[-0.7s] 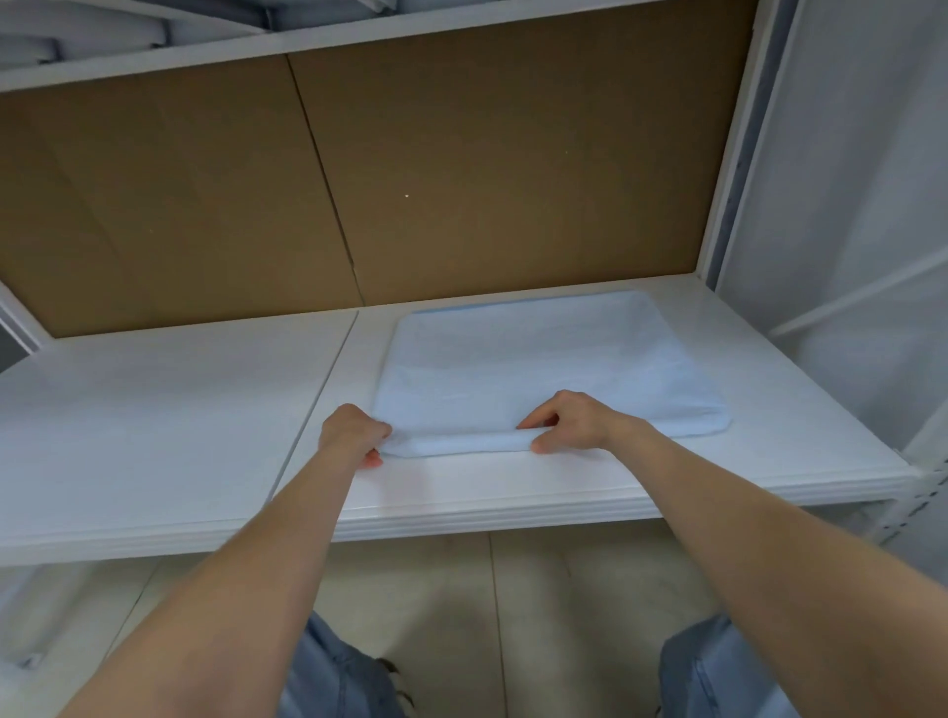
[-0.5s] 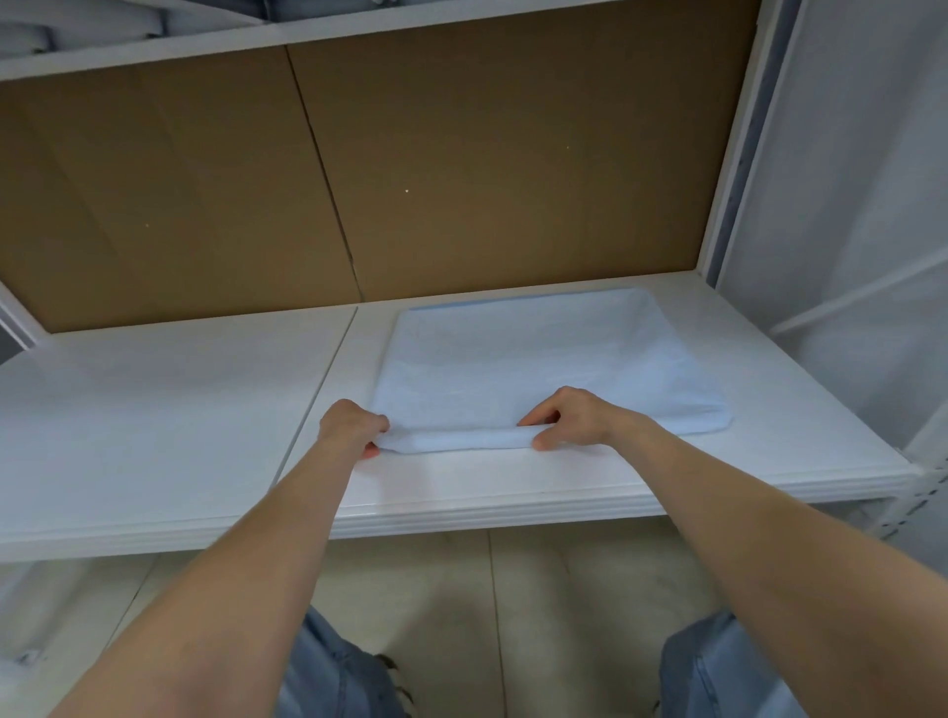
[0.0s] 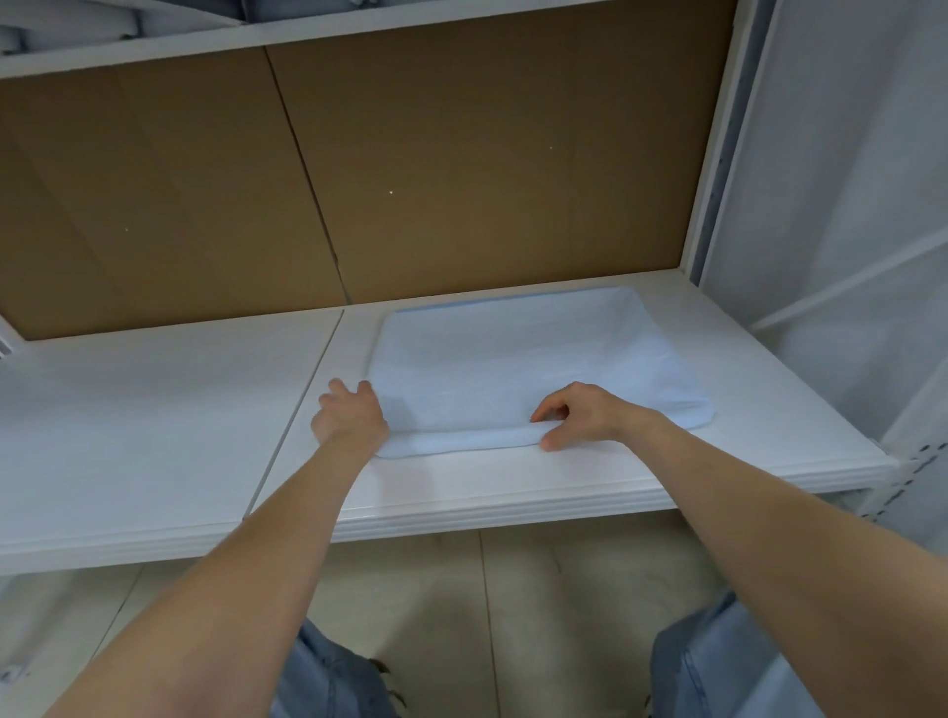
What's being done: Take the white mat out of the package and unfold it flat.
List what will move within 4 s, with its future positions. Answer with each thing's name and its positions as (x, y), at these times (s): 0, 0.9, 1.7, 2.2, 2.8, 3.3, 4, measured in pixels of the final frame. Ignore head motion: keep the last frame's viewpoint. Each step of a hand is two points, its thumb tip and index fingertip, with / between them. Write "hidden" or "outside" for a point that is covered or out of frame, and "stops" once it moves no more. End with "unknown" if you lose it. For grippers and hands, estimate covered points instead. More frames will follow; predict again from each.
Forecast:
left hand: (369, 418)/(360, 397) (481, 433)/(464, 429) (503, 364)/(486, 372) (534, 347)/(520, 324) (534, 356)/(519, 333) (485, 352)/(469, 331) (486, 359)/(471, 339)
right hand: (541, 441)/(534, 424) (573, 427)/(583, 422) (594, 361)/(613, 352) (566, 334)/(592, 310) (568, 339)/(592, 319) (520, 347)/(535, 321) (521, 354)/(534, 330)

